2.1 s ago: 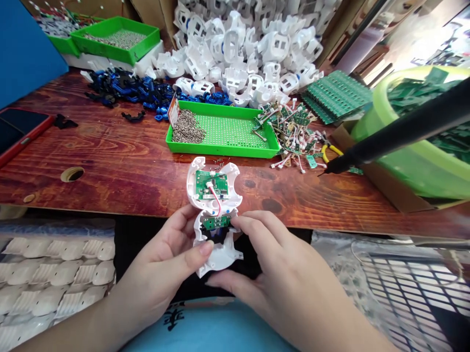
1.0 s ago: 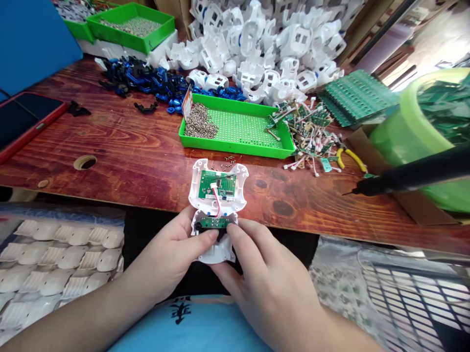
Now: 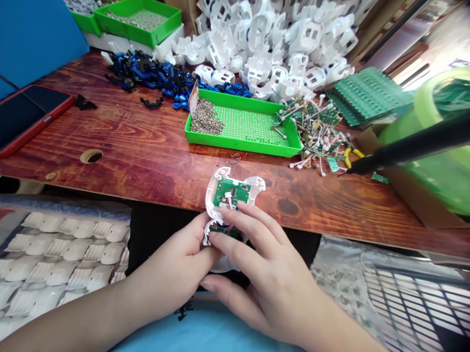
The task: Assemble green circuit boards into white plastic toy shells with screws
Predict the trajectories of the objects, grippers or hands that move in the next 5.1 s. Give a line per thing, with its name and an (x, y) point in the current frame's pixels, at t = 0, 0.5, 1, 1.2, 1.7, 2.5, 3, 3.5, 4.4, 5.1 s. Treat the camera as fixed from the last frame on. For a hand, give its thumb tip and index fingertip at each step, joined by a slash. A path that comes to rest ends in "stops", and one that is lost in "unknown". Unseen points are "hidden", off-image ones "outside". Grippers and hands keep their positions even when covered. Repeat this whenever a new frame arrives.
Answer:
white toy shell with green circuit boards: (230, 212) (237, 218) (238, 222) (234, 222) (238, 228) (228, 214) (227, 212) (228, 217) (229, 218) (221, 222)
left hand: (234, 235)/(239, 205) (238, 235)/(242, 212) (233, 248)/(241, 214) (231, 242)/(235, 209) (233, 255)/(244, 227) (232, 236)/(234, 204) (233, 237)/(237, 209) (228, 241)/(241, 224) (225, 241)/(235, 218) (229, 241)/(233, 216)
right hand: (207, 280)/(211, 238) (244, 246)/(242, 226) (241, 248)/(237, 239) (245, 248)/(235, 240) (248, 252)/(236, 239) (239, 247)/(230, 230) (234, 245)/(237, 248) (247, 251)/(238, 234) (246, 243)/(234, 231) (240, 245)/(231, 237)

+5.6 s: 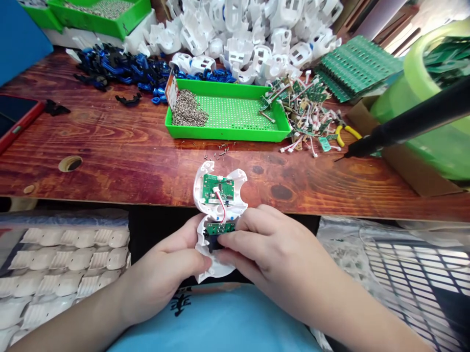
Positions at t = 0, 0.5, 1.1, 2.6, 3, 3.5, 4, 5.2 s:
white toy shell with green circuit boards: (219, 219) (217, 217) (214, 214) (215, 230) (221, 220) (222, 218) (220, 202) (231, 169)
black electric screwdriver: (411, 121) (411, 121) (411, 121) (411, 121) (411, 121) (411, 121) (411, 121) outside
left hand: (209, 257)/(226, 211) (212, 252)/(226, 213) (215, 240)/(222, 206) (213, 254)/(236, 224) (220, 234)/(228, 205) (220, 246)/(232, 213) (224, 217)/(233, 202) (245, 164)/(244, 171)
right hand: (218, 251)/(219, 245) (226, 251)/(220, 247) (216, 250)/(227, 261) (239, 246)/(235, 251) (234, 240)/(231, 226) (223, 241)/(224, 214) (237, 234)/(239, 204) (289, 1)/(297, 5)

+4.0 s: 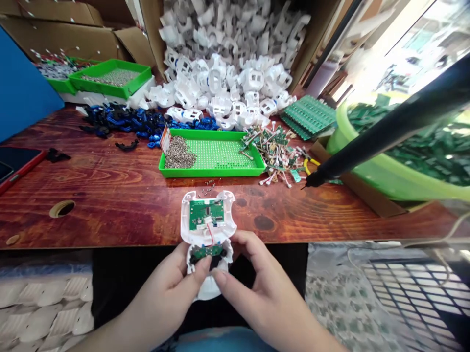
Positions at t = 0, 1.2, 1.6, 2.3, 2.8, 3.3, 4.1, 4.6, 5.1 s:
white toy shell with green circuit boards: (208, 240) (216, 207) (216, 205) (215, 209) (217, 215) (215, 215) (214, 206) (216, 213) (217, 207)
black electric screwdriver: (393, 127) (271, 72) (267, 75) (246, 101) (234, 104) (215, 91) hidden hidden hidden
left hand: (211, 255)/(220, 238) (226, 205)/(229, 207) (227, 200)/(229, 202) (223, 205)/(224, 206) (226, 206)/(216, 203) (226, 208)/(217, 205) (227, 201)/(222, 203) (227, 206)/(222, 202) (231, 203)/(229, 205)
right hand: (223, 272)/(224, 240) (247, 98)/(253, 98) (245, 102)/(252, 102) (286, 40)/(272, 75) (264, 45)/(251, 94) (250, 75)/(240, 106) unknown

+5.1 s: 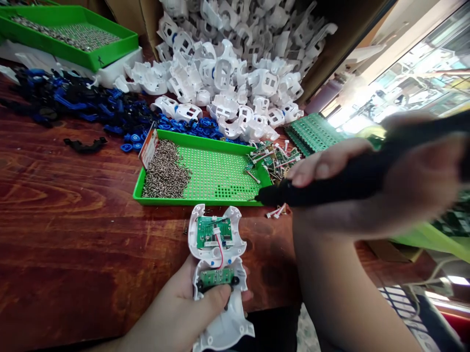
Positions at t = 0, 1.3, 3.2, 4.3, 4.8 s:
white toy shell with green circuit boards: (219, 271) (210, 267) (210, 268) (208, 267) (206, 268)
black electric screwdriver: hidden (373, 130) (393, 134) (368, 106) hidden
left hand: (246, 280)/(234, 260) (242, 276)/(232, 254) (241, 284)/(228, 255) (238, 281)/(225, 254) (233, 281)/(222, 238)

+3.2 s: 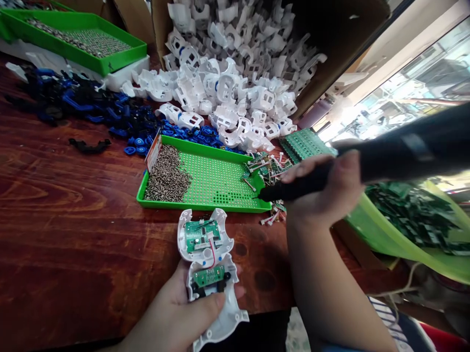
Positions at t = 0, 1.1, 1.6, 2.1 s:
white toy shell with green circuit boards: (209, 271) (207, 270) (204, 271) (199, 272)
black electric screwdriver: (367, 159) (349, 134) hidden hidden
left hand: (239, 285)/(225, 259) (235, 283)/(222, 258) (230, 283)/(219, 243) (220, 276)/(202, 237)
right hand: (348, 152)/(335, 149) (294, 145)/(297, 145) unknown

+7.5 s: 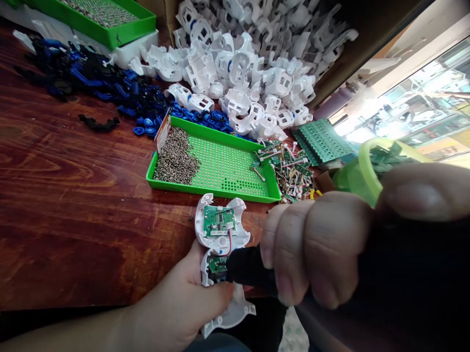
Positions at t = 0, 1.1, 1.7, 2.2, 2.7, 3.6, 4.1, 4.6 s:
white toy shell with green circuit boards: (222, 257) (220, 257) (221, 257) (221, 257) (221, 255) (221, 252) (227, 283) outside
black electric screwdriver: hidden (417, 138) (398, 122) (399, 126) hidden hidden outside hidden
left hand: (251, 281)/(229, 212) (250, 278)/(235, 248) (251, 282)/(231, 243) (248, 281)/(235, 240) (253, 289)/(244, 224) (249, 276)/(239, 211) (247, 309)/(241, 261) outside/(248, 319)

